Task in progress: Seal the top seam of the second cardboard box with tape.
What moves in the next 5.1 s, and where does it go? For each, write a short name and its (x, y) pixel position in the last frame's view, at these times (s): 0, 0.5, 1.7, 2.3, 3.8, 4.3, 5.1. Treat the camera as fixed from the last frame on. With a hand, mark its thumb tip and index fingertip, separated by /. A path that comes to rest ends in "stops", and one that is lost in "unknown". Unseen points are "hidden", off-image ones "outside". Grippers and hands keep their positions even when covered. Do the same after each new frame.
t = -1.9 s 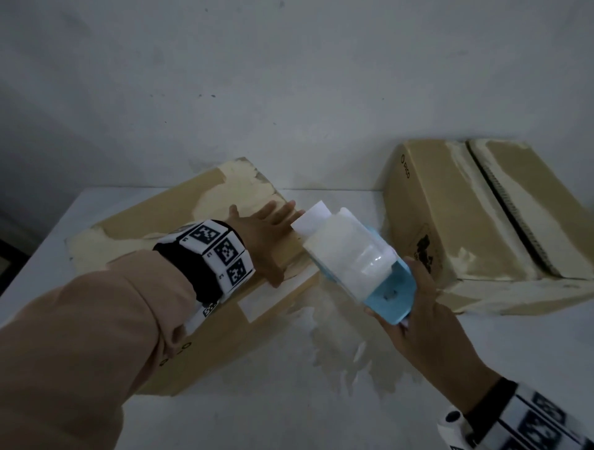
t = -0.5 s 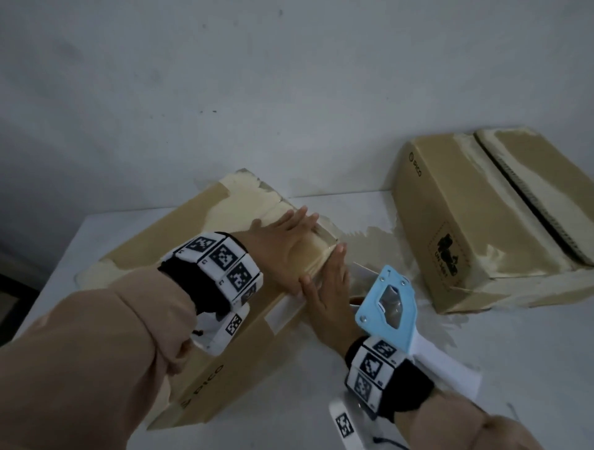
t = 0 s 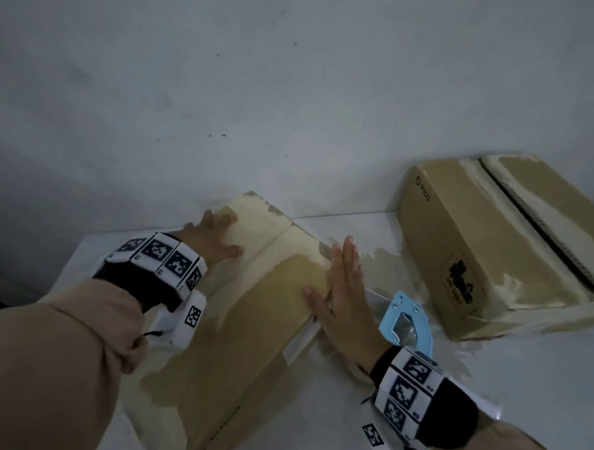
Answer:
cardboard box with white label: (234, 311) (253, 352) (265, 356) (264, 359) (260, 369) (254, 337) (248, 292)
left hand: (251, 254)/(230, 219) (248, 262)/(227, 248) (267, 253)/(244, 260) (248, 255)/(220, 262) (274, 289)/(278, 249) (255, 298)/(253, 258) (261, 334)/(238, 273)
right hand: (301, 287)/(332, 240) (321, 266)/(324, 241) (314, 277)/(337, 270) (324, 271)/(348, 282) (323, 321)/(316, 262) (304, 277)/(320, 235) (267, 320)/(283, 271)

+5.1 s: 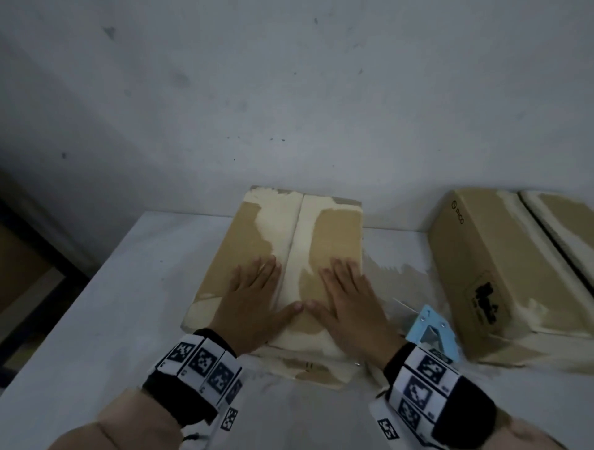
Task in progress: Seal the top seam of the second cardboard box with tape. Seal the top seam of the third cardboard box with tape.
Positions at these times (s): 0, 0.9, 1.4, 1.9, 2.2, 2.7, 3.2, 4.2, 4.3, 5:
cardboard box with white label: (283, 278) (255, 278) (163, 254) (143, 239) (141, 243) (197, 241) stops
cardboard box with dark top seam: (520, 276) (520, 276) (520, 276) (520, 276) (520, 276) (520, 276) (520, 276) (560, 285) (553, 285) (554, 355)
blue tape dispenser: (429, 338) (429, 338) (429, 338) (429, 338) (429, 338) (430, 360) (443, 361) outside outside outside
left hand: (303, 304)/(280, 258) (276, 302)/(260, 273) (190, 277)/(157, 254) (167, 256)/(137, 236) (178, 260)/(177, 242) (361, 322)/(349, 298) (371, 316)/(359, 302) (533, 282)/(517, 252) (530, 289)/(510, 258) (510, 340)/(477, 301)
right hand: (304, 299)/(320, 263) (297, 339)/(318, 279) (183, 318)/(205, 264) (165, 295)/(180, 246) (204, 299)/(229, 256) (415, 388)/(431, 344) (459, 396)/(451, 349) outside outside outside

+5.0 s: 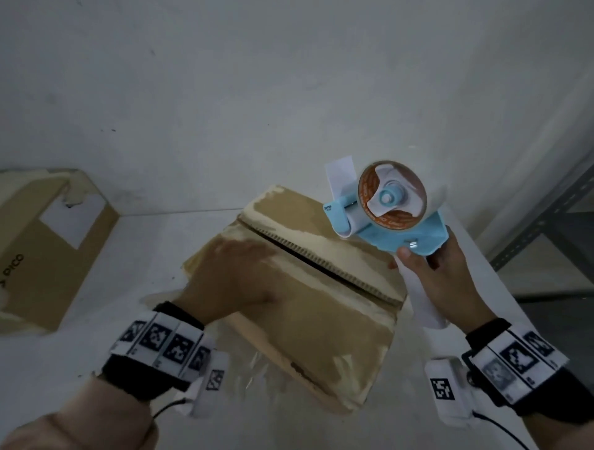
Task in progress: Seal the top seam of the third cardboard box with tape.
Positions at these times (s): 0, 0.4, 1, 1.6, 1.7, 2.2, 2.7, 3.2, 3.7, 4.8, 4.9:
cardboard box with dark top seam: (304, 289) (309, 299) (291, 306) stops
blue tape dispenser: (390, 215) (355, 186) (271, 168) (289, 164) (294, 161) (287, 165) (290, 190) (253, 194) (231, 219) (237, 221) (234, 225)
left hand: (284, 285)/(273, 256) (261, 268)/(229, 229) (202, 203)/(220, 220) (234, 202)/(237, 206) (234, 202)/(232, 207) (233, 206)/(230, 211) (211, 210)/(206, 222) (206, 219)/(200, 229) (188, 252)/(200, 252) (206, 246)/(202, 254) (207, 249)/(205, 257)
right hand: (402, 249)/(406, 225) (376, 222)/(376, 201) (290, 194)/(305, 169) (289, 186)/(305, 166) (287, 186)/(305, 172) (289, 188)/(304, 168) (306, 213)/(312, 180) (274, 229)/(286, 163) (250, 251)/(260, 194) (255, 259)/(271, 203) (253, 258)/(266, 209)

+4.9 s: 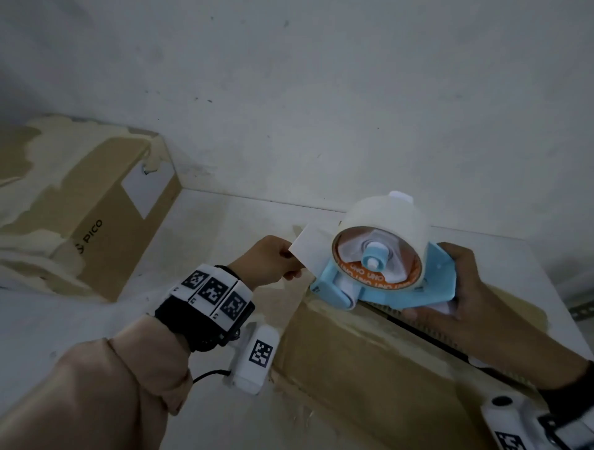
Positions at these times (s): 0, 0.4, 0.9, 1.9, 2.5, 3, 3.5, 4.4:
cardboard box with dark top seam: (397, 362) (397, 362) (397, 362) (400, 366) (412, 381) (428, 387) (403, 356) (396, 335)
blue tape dispenser: (381, 260) (376, 266) (383, 262) (381, 262) (389, 272) (423, 284) (392, 249) (398, 234)
left hand: (302, 260)/(302, 271) (303, 272)/(307, 278) (310, 285)/(304, 290) (331, 304)/(326, 267) (316, 286)/(318, 268) (330, 288)/(333, 261) (320, 268)/(327, 243) (321, 233)/(314, 244)
right hand: (423, 319)/(435, 256) (401, 300)/(406, 273) (403, 305)/(414, 249) (404, 308)/(411, 261) (410, 323)/(432, 262) (447, 336)/(452, 284) (415, 298)/(442, 245) (427, 280)/(442, 231)

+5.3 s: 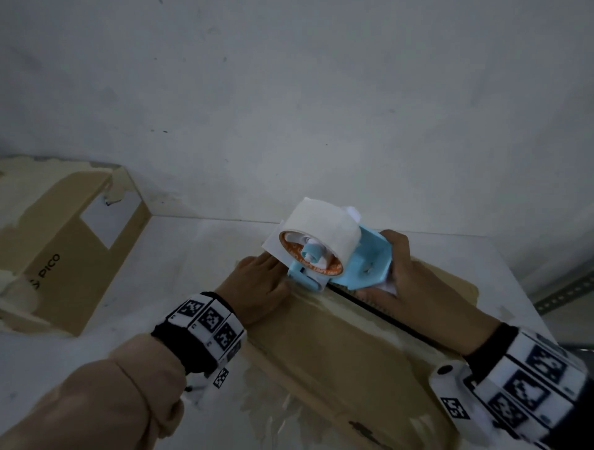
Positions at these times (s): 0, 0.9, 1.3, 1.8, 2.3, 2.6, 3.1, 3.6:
cardboard box with dark top seam: (357, 348) (353, 333) (329, 317) (297, 294) (298, 291) (300, 291) (300, 273) (306, 272)
blue tape dispenser: (325, 249) (441, 298) (415, 275) (366, 248) (451, 300) (452, 298) (413, 274) (466, 319)
left hand: (290, 281)/(300, 256) (386, 342)/(354, 278) (367, 332)/(336, 260) (326, 286)/(318, 248) (315, 281)/(318, 245) (380, 336)/(361, 295) (366, 344)/(359, 277) (363, 342)/(359, 273)
right hand: (352, 288)/(369, 238) (469, 358)/(483, 286) (431, 321)/(454, 272) (377, 290)/(400, 244) (465, 354)/(483, 302) (476, 362)/(474, 294) (419, 318)/(453, 281) (484, 383)/(500, 322)

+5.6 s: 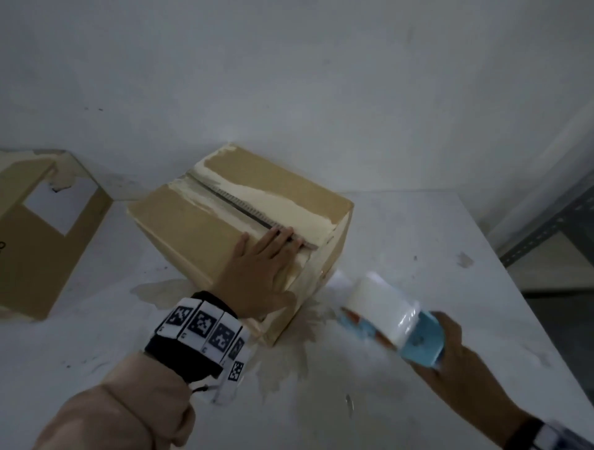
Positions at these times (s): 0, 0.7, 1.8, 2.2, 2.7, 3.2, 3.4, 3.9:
cardboard box with dark top seam: (243, 234) (242, 225) (232, 269) (244, 265) (240, 260) (230, 231) stops
blue tape dispenser: (388, 317) (398, 289) (381, 323) (381, 323) (381, 323) (381, 323) (381, 323) (369, 331)
left hand: (297, 295)/(302, 234) (312, 254)/(300, 214) (226, 238)/(227, 216) unknown
right hand: (399, 372)/(420, 316) (405, 329)/(448, 292) (285, 289)/(285, 270) (215, 338)/(238, 297) (235, 331)/(233, 293) (216, 303)/(228, 274) (218, 285)/(229, 275) (330, 314)/(354, 281)

